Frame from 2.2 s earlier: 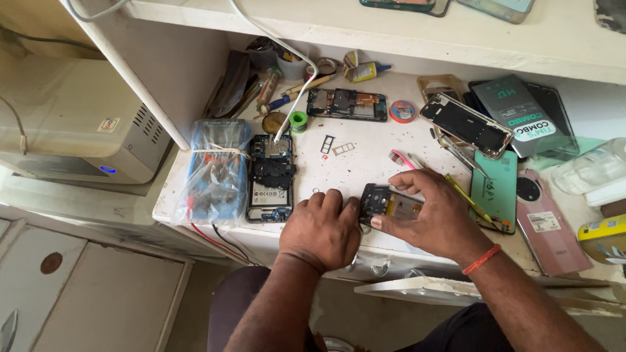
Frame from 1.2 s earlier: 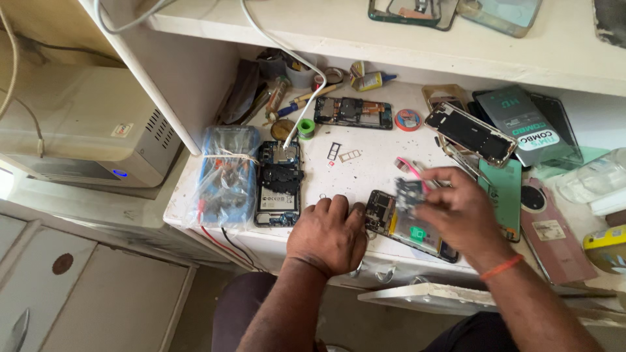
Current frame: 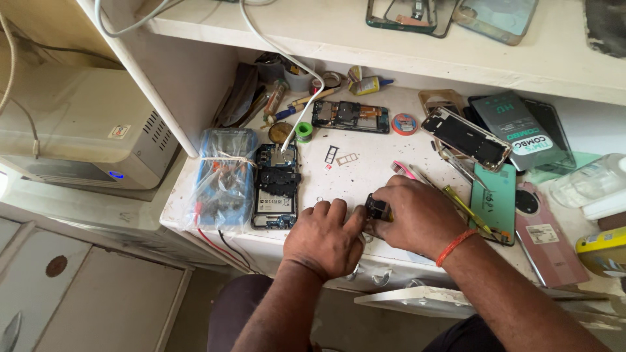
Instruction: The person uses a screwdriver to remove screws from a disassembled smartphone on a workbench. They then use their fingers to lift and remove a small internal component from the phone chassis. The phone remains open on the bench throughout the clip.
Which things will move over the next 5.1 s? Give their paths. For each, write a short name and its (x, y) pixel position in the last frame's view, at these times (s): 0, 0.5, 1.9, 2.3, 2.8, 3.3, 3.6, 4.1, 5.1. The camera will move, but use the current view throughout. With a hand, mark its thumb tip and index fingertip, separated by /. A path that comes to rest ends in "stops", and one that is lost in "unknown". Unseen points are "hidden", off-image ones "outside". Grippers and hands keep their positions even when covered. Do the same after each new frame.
left hand: (357, 241)/(358, 211) (360, 245)/(358, 221) (355, 245)/(350, 226) (358, 246)/(365, 216) (357, 243)/(352, 229) (353, 242)/(347, 227) (355, 244)/(352, 231) (355, 244)/(353, 230) (354, 240)/(354, 215)
right hand: (374, 228)/(374, 200) (385, 229)/(379, 207) (374, 237)/(372, 217) (372, 235)/(374, 220) (377, 242)/(380, 224) (377, 238)/(382, 227) (380, 237)/(383, 226) (379, 235)/(371, 210) (381, 224)/(377, 205)

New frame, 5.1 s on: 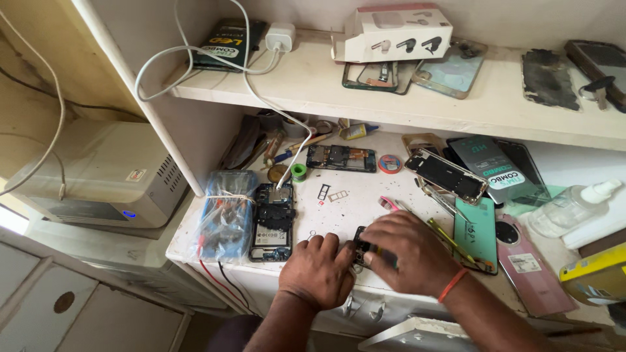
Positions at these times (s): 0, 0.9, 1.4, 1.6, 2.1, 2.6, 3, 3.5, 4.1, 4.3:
small black motherboard cover plate: (361, 242) (407, 244) (407, 241) (379, 238) (368, 244) (367, 244) (367, 245) (367, 243) (362, 246) (361, 246)
left hand: (348, 273)/(348, 248) (346, 271)/(337, 257) (349, 270)/(340, 255) (351, 269)/(339, 256) (351, 268)/(341, 253) (352, 273)/(354, 246) (353, 274)/(354, 250) (353, 274)/(350, 253) (353, 271)/(345, 259) (350, 270)/(342, 255)
right hand: (373, 255)/(368, 237) (407, 267)/(402, 227) (407, 236)/(408, 233) (389, 234)/(389, 232) (374, 236)/(374, 237) (372, 236)/(373, 231) (373, 238)/(376, 229) (372, 259)/(369, 232) (372, 256)/(375, 246) (375, 251)/(380, 241)

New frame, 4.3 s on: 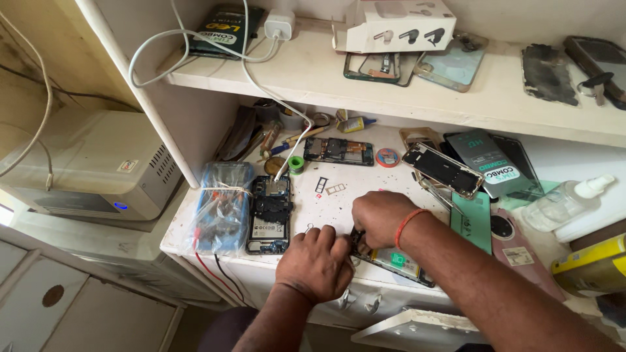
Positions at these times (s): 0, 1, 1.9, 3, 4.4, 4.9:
left hand: (346, 263)/(338, 248) (351, 270)/(342, 263) (350, 270)/(352, 237) (353, 269)/(354, 236) (355, 267)/(342, 228) (356, 268)/(342, 228)
right hand: (371, 245)/(376, 235) (383, 244)/(381, 232) (365, 255)/(376, 237) (387, 186)/(388, 188) (363, 232)/(367, 228) (369, 234)/(366, 230)

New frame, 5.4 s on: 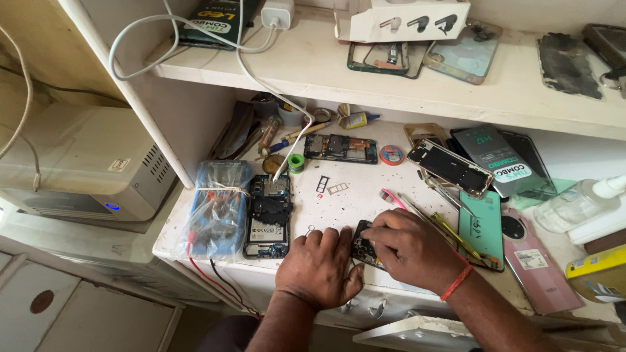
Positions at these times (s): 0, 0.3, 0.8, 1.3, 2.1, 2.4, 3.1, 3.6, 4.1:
left hand: (358, 269)/(344, 228) (358, 270)/(344, 228) (357, 270)/(344, 227) (356, 269)/(348, 229) (358, 272)/(348, 226) (357, 271)/(349, 226) (356, 271)/(352, 233) (359, 274)/(364, 249) (361, 274)/(365, 248)
right hand: (376, 244)/(366, 238) (377, 246)/(366, 239) (380, 250)/(368, 238) (378, 249)/(365, 238) (420, 191)/(417, 188) (419, 193)/(416, 195) (387, 241)/(388, 237) (386, 242)/(384, 239) (388, 244)/(383, 240)

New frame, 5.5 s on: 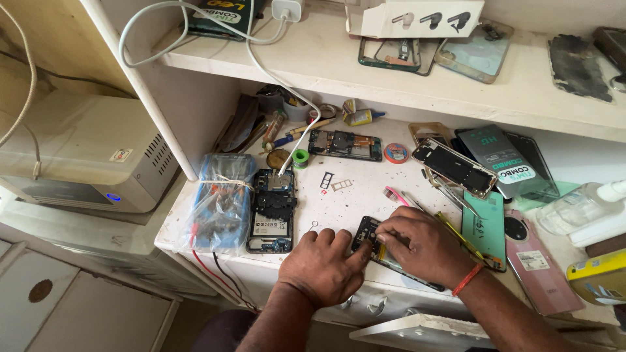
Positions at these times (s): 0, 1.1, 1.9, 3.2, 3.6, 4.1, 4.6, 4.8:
yellow-green precision screwdriver: (460, 236) (460, 236) (460, 236) (454, 232) (455, 224) (481, 188) (427, 211) (422, 216)
right hand: (381, 239)/(383, 233) (388, 236)/(390, 231) (391, 239)/(385, 235) (457, 243)/(459, 239) (462, 234)/(464, 237) (474, 199)/(479, 185) (413, 218)/(460, 184) (408, 222)/(451, 188)

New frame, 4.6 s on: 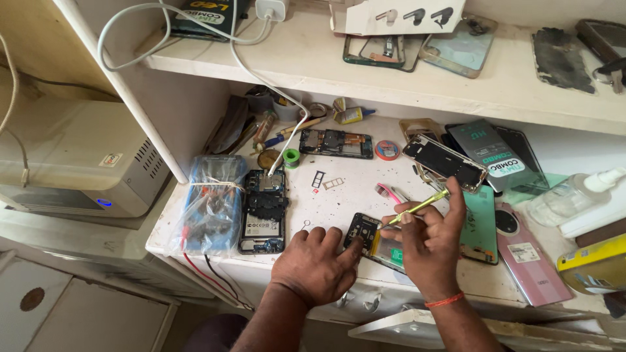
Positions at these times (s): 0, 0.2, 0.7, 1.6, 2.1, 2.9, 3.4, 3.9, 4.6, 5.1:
yellow-green precision screwdriver: (418, 207) (413, 212) (405, 213) (385, 218) (381, 212) (392, 213) (387, 218) (386, 217) (385, 213) (393, 211)
right hand: (405, 214)/(450, 179) (400, 218)/(442, 183) (395, 222)/(430, 185) (375, 228)/(388, 190) (365, 222)/(378, 192) (378, 223)/(377, 187) (370, 230)/(379, 190) (374, 227)/(376, 192) (375, 228)/(371, 190) (382, 221)/(386, 182)

